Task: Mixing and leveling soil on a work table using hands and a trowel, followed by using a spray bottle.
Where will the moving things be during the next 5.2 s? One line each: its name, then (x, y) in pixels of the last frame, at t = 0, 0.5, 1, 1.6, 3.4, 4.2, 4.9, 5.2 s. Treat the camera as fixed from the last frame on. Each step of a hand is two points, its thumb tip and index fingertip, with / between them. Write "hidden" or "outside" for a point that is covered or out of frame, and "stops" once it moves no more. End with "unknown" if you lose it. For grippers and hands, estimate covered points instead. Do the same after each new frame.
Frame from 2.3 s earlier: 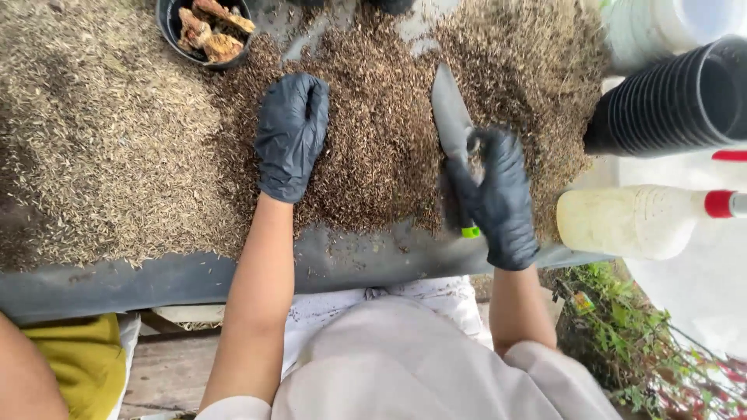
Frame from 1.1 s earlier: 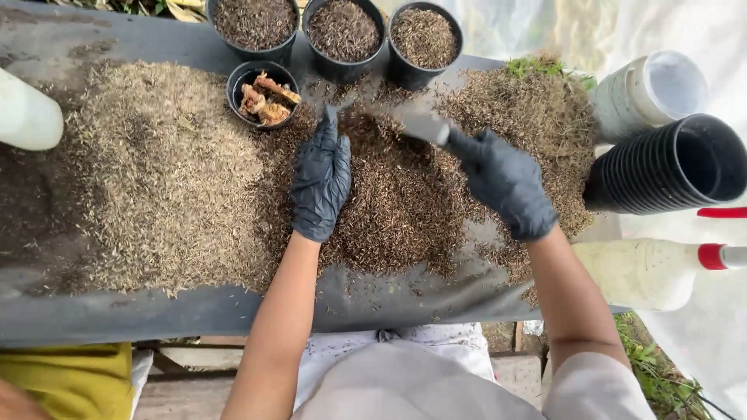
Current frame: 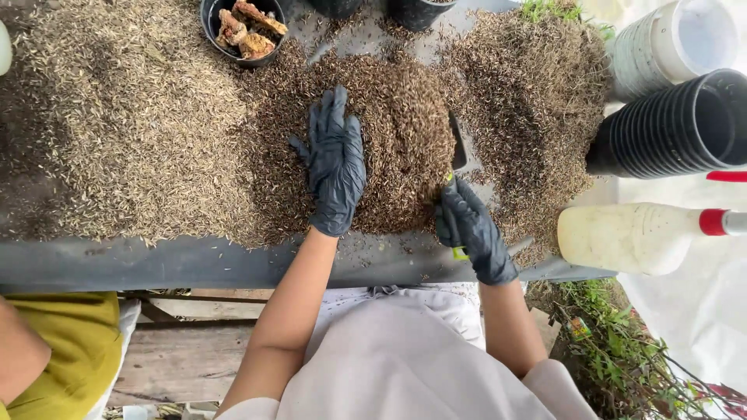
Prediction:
dark garden trowel with green-accented handle: (449, 173) (485, 138) (498, 228) (463, 209) (426, 61) (456, 163) (481, 129) (498, 191)
left hand: (365, 121)/(339, 86) (293, 127)/(299, 90) (405, 112)/(408, 80) (395, 124)/(400, 78) (354, 33)/(337, 7) (367, 122)/(341, 78) (303, 95)/(315, 61) (358, 197)/(326, 150)
right hand: (446, 191)/(448, 173) (471, 205)/(492, 159) (522, 263)/(500, 228) (481, 246)/(468, 216) (457, 88)/(434, 70) (460, 212)/(450, 186) (478, 188)/(490, 145) (468, 234)/(484, 193)

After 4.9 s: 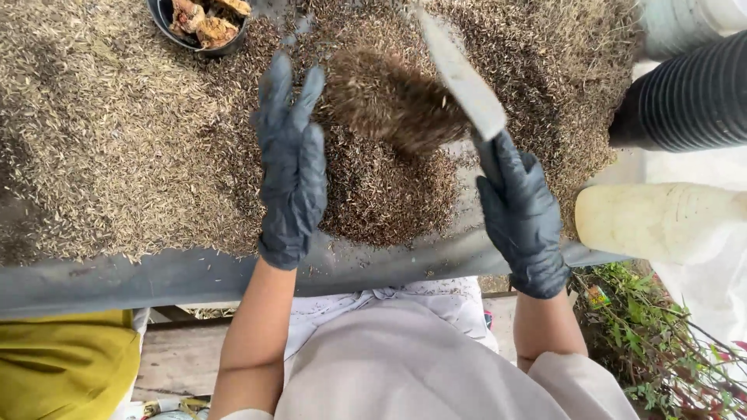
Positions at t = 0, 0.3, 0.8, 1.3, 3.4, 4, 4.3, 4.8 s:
dark garden trowel with green-accented handle: (481, 117) (503, 187) (447, 160) (423, 254) (482, 91) (435, 160) (440, 159) (503, 156)
dark brown soil and rice husk mix: (383, 140) (378, 137) (368, 149) (365, 132) (360, 141) (368, 143) (373, 136) (362, 151)
left hand: (272, 91)/(275, 53) (344, 204)/(305, 153) (334, 208)/(285, 150) (324, 166)/(279, 115) (267, 74)/(311, 33) (330, 125)/(293, 85) (310, 134)/(294, 98) (313, 153)/(300, 114)
right hand: (481, 180)/(493, 134) (471, 232)/(487, 187) (451, 216)/(479, 163) (445, 267)/(447, 226) (478, 151)/(477, 118) (443, 182)/(434, 174) (446, 166)/(434, 178) (506, 186)/(520, 157)

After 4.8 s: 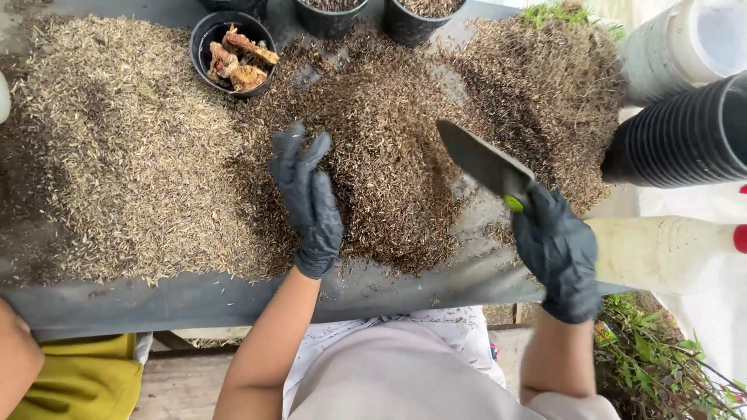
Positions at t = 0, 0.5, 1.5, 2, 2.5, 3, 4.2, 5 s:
dark garden trowel with green-accented handle: (508, 183) (448, 184) (465, 147) (494, 120) (412, 91) (547, 115) (510, 113) (510, 113)
dark brown soil and rice husk mix: (379, 175) (377, 164) (395, 161) (396, 168) (393, 169) (398, 173) (390, 172) (385, 172)
left hand: (336, 176)/(326, 141) (406, 150)/(398, 105) (323, 123)/(288, 99) (353, 149)/(336, 108) (345, 149)/(323, 104) (347, 151)/(333, 111) (353, 146)/(338, 104) (346, 140)/(312, 97)
right hand: (512, 211)/(523, 184) (450, 198)/(456, 190) (479, 161)/(483, 157) (511, 151)/(518, 135) (439, 120)/(427, 99) (534, 131)/(545, 133) (365, 66)/(359, 41) (331, 100)/(313, 90)

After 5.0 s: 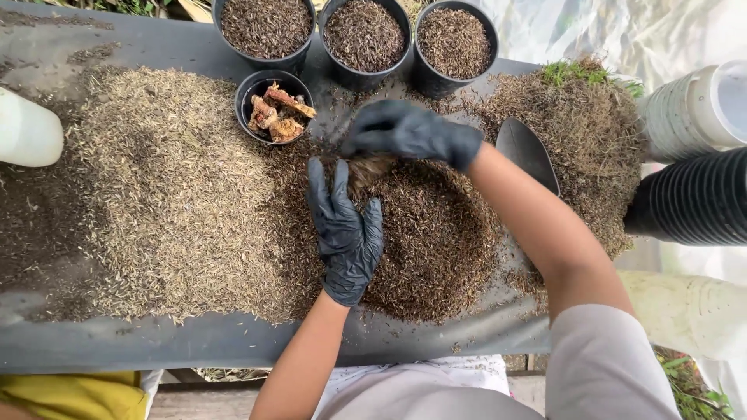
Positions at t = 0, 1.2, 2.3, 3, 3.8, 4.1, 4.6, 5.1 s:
dark garden trowel with green-accented handle: (535, 175) (484, 253) (587, 198) (594, 217) stops
dark brown soil and rice husk mix: (409, 228) (402, 230) (423, 229) (423, 229) (425, 237) (418, 232) (421, 230) (423, 236)
left hand: (373, 197)/(343, 157) (459, 226)/(441, 176) (387, 206)/(371, 164) (386, 207)/(371, 165) (385, 206)/(372, 167) (384, 212)/(380, 169) (387, 209)/(374, 168) (390, 212)/(373, 169)
right hand: (359, 156)/(341, 146) (477, 280)/(477, 247) (570, 246)/(599, 220) (526, 253)/(566, 220) (428, 230)/(435, 196) (394, 229)/(401, 194) (427, 218)/(436, 198) (444, 226)/(433, 208)

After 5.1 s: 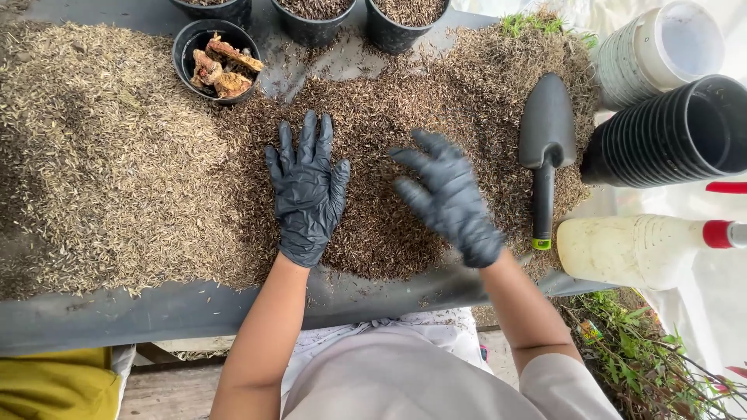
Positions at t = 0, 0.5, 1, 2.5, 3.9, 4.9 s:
left hand: (348, 162)/(329, 119) (348, 163)/(328, 119) (309, 149)/(283, 122) (304, 158)/(283, 115) (325, 161)/(319, 125) (326, 167)/(314, 126)
right hand: (400, 170)/(390, 154) (398, 190)/(400, 177) (330, 247)/(322, 212) (368, 141)/(353, 120) (420, 124)/(429, 96) (400, 180)/(391, 148)

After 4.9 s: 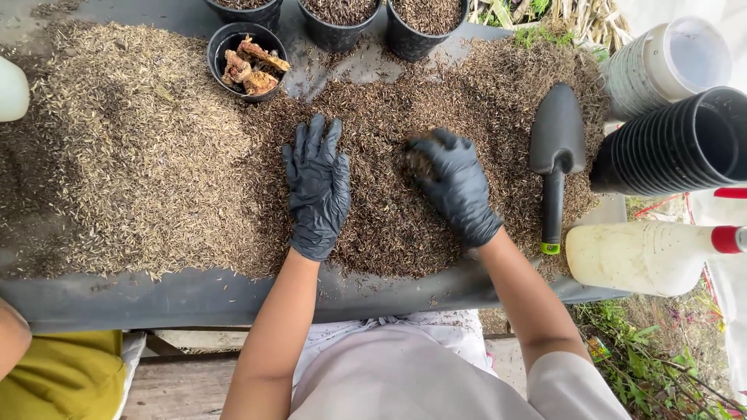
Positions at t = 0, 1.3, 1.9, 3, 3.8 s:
left hand: (345, 161)/(335, 122) (362, 162)/(340, 117) (343, 142)/(317, 104) (363, 154)/(341, 116) (358, 152)/(310, 114)
right hand: (414, 179)/(407, 147) (401, 104)/(404, 74) (336, 119)/(325, 120) (372, 78)/(364, 58) (308, 112)/(305, 60)

